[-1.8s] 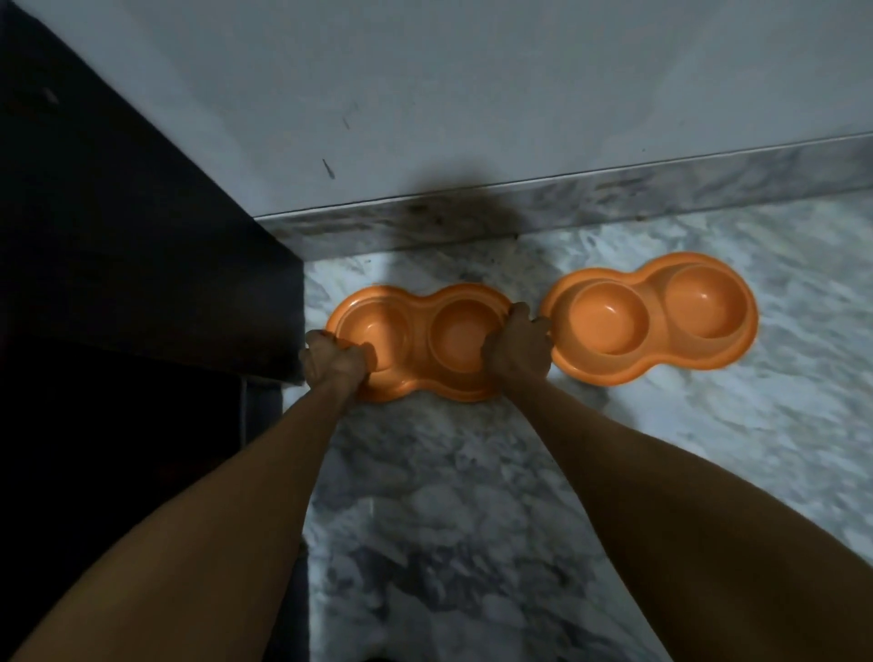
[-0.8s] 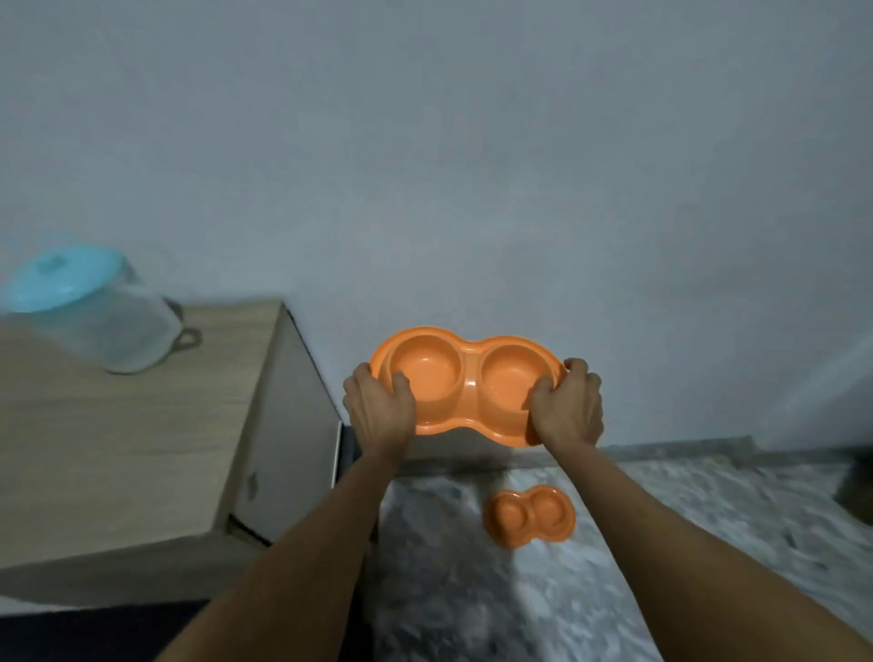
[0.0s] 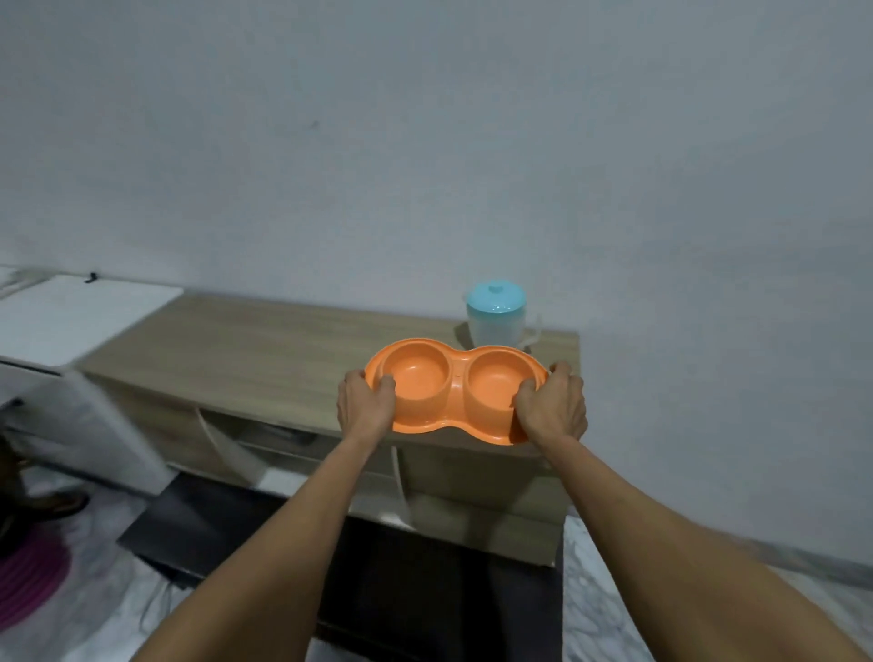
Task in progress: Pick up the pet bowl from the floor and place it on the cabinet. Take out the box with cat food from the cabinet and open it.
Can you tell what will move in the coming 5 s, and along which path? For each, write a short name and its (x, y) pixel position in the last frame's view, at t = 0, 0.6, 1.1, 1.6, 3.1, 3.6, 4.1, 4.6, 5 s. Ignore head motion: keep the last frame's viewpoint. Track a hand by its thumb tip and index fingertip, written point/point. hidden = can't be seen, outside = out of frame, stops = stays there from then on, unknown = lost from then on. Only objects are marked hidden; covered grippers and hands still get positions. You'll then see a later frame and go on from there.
orange double pet bowl: (457, 390) (340, 352) (351, 360) (350, 366) stops
clear plastic cat food box: hidden hidden hidden hidden hidden hidden (224, 456) (212, 385) (241, 351)
clear clip-on lid with sticker: hidden hidden hidden hidden hidden hidden (235, 445) (226, 373) (251, 343)
left hand: (386, 374)/(365, 376) (289, 342)/(274, 348) (310, 352)/(301, 354) (310, 358)/(304, 367) (224, 399)/(235, 380) (224, 400)/(235, 380) (213, 399)/(227, 391) (202, 356)/(209, 376) (226, 339)/(229, 350)
right hand: (531, 379)/(552, 371) (390, 340)/(406, 338) (399, 351)/(413, 351) (394, 355)/(405, 361) unknown

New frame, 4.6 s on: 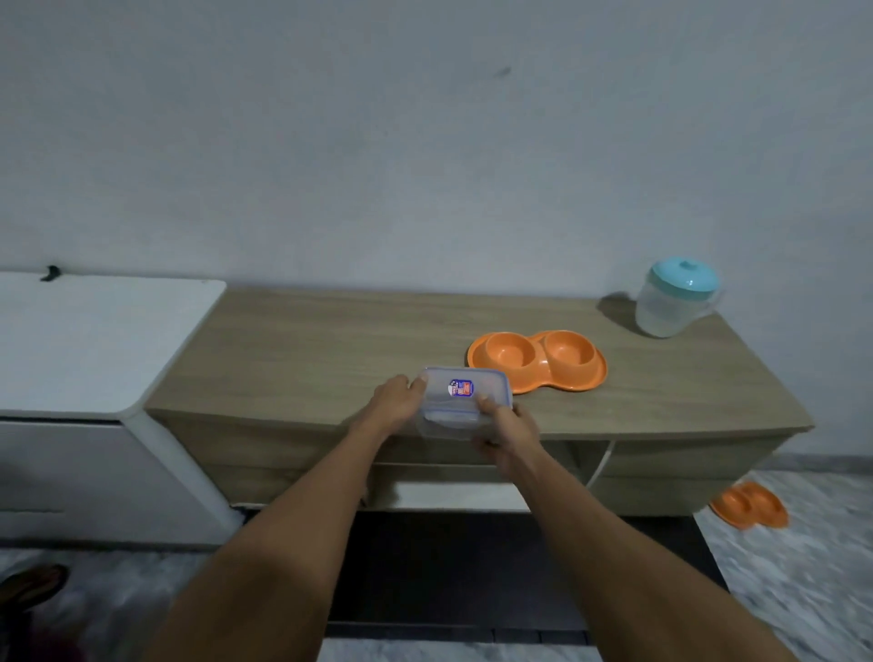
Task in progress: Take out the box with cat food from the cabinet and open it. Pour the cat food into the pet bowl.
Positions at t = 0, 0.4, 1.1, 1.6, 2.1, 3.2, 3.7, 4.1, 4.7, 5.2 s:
clear plastic cat food box: (464, 408) (435, 355) (419, 323) stops
clear clip-on lid with sticker: (464, 390) (433, 347) (421, 319) (420, 320) (420, 314) (422, 320) (422, 317) (423, 313) (415, 350) (412, 381)
left hand: (423, 373)/(413, 397) (395, 346)/(399, 359) (390, 318)/(399, 321) (394, 316)/(397, 319) (403, 311)/(393, 324) (411, 325)/(405, 338) (386, 309)/(379, 323) (383, 313)/(379, 308) (376, 348)/(366, 346) (387, 376)/(366, 369)
right hand: (473, 397)/(482, 401) (443, 349)/(453, 352) (453, 311)/(453, 328) (456, 304)/(460, 328) (447, 297)/(459, 300) (415, 290)/(432, 310) (449, 309)/(458, 324) (462, 314)/(461, 313) (460, 341)/(463, 343) (455, 366)/(458, 379)

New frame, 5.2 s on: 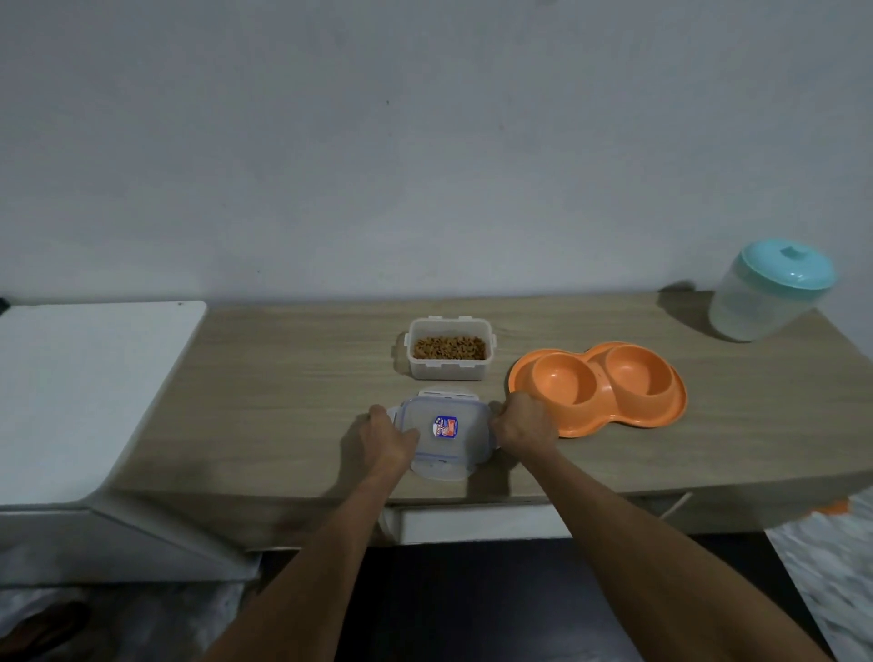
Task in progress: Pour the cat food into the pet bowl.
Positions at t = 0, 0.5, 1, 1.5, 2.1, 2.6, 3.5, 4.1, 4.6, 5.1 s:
clear plastic cat food box: (450, 348) (448, 346) (480, 330) (614, 332) (629, 334) (628, 337) (620, 338) (622, 337) (627, 338) (605, 316)
left hand: (414, 429)/(385, 419) (459, 454)/(443, 400) (477, 451)/(449, 398) (561, 424)/(517, 387) (561, 424)/(519, 393) stops
right hand: (496, 404)/(501, 419) (483, 346)/(490, 354) (508, 332)/(510, 333) (636, 333)/(652, 340) (635, 343)/(654, 343) (631, 356)/(655, 351) (623, 359)/(651, 351) (624, 364)/(654, 353) (636, 354)/(662, 349) (640, 326)/(651, 333)

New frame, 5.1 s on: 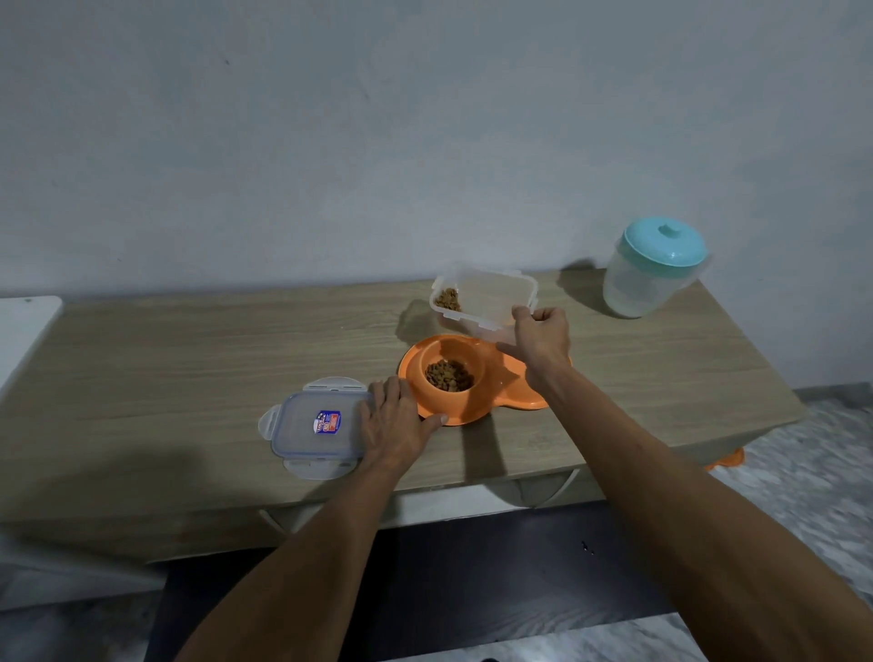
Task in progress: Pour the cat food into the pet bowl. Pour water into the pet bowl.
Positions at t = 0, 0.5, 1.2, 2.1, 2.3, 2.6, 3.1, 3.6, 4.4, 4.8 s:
clear plastic cat food box: (483, 300) (384, 300) (359, 320) stops
water pitcher with blue lid: (652, 268) (652, 268) (652, 268) (652, 268) (652, 268) (652, 268) (651, 266) (633, 289) (611, 319) (612, 318)
left hand: (444, 413)/(407, 385) (441, 414)/(404, 373) (441, 416)/(401, 371) (492, 403)/(452, 356) (523, 395)/(476, 348) (548, 381)/(487, 344) (544, 388)/(486, 350) (543, 386)/(488, 348) (532, 388)/(488, 345) (532, 389)/(489, 344)
right hand: (518, 310)/(530, 316) (418, 296)/(426, 303) (391, 316)/(401, 322) (594, 321)/(589, 332) (647, 309)/(637, 317) (716, 280)/(704, 292) (716, 238)/(685, 260) (679, 258)/(677, 282) (647, 273)/(668, 299) (637, 272)/(659, 300)

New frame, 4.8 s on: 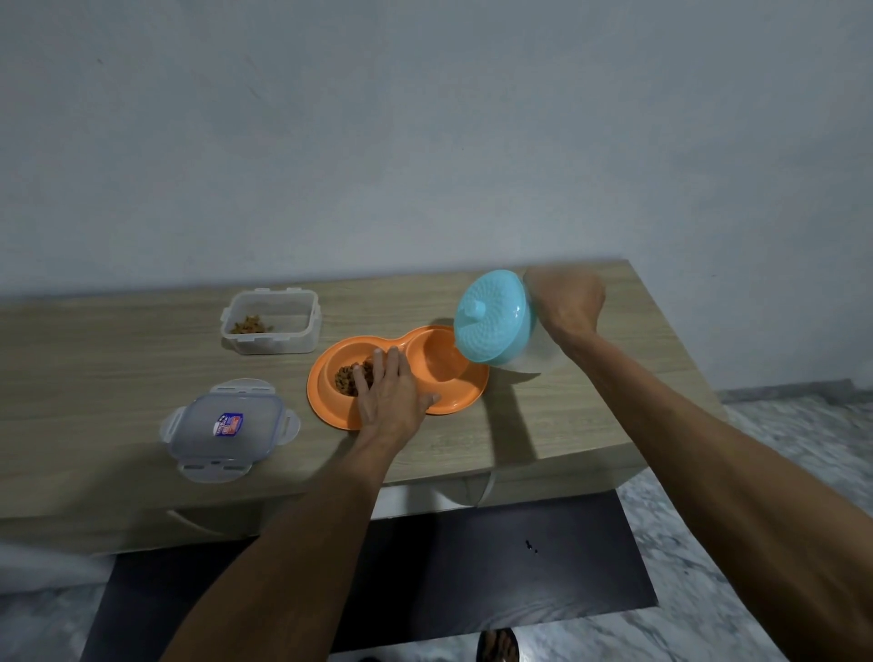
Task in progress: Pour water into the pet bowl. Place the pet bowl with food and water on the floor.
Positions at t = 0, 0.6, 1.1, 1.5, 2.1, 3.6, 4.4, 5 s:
water pitcher with blue lid: (509, 321) (506, 322) (506, 319) (507, 317) (507, 314) (530, 275) stops
left hand: (437, 392)/(398, 346) (438, 392)/(399, 346) (437, 392)/(399, 346) (437, 392)/(398, 346) (437, 392)/(398, 346) (433, 391)/(397, 348) (343, 363)/(309, 370) (330, 367)/(322, 388)
right hand: (534, 273)/(550, 303) (523, 264)/(539, 298) (522, 261)/(536, 296) (523, 258)/(537, 293) (528, 259)/(541, 291) (570, 258)/(570, 265) (507, 352)/(509, 362) (464, 352)/(478, 361)

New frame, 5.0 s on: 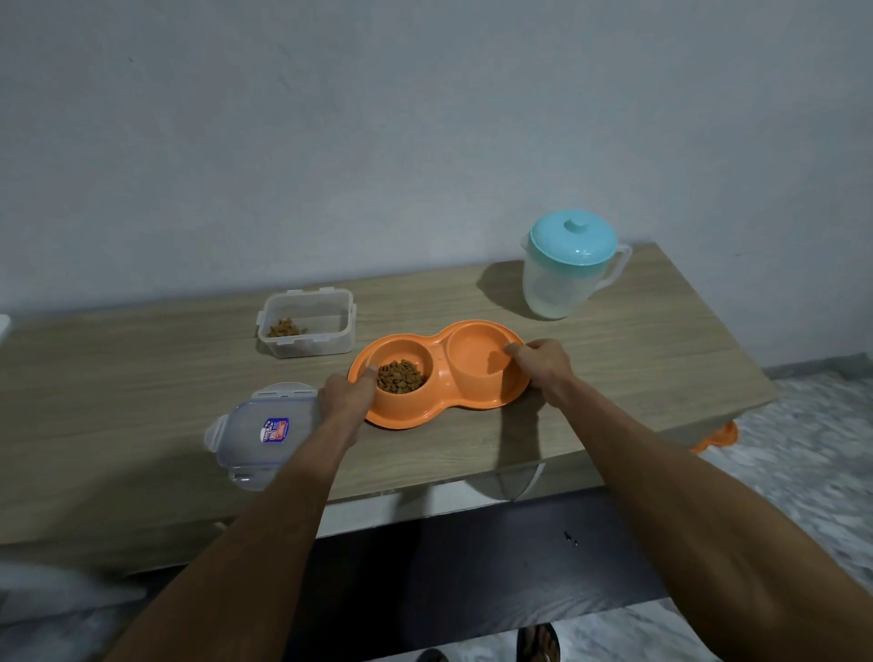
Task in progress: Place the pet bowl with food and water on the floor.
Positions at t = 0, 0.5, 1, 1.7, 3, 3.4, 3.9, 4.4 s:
orange double pet bowl: (439, 373) (468, 374) (636, 395) outside (748, 395) (671, 431) (631, 445) (629, 445)
left hand: (371, 366)/(362, 388) (402, 358)/(391, 387) (564, 366)/(540, 385) outside (709, 389)/(706, 395) (640, 429)/(639, 433) (604, 443)/(596, 450) (602, 445)/(585, 447)
right hand: (507, 344)/(519, 352) (538, 349)/(554, 354) (731, 388)/(735, 400) outside (788, 394)/(788, 396) (702, 428)/(701, 429) (660, 441)/(661, 444) (657, 440)/(659, 444)

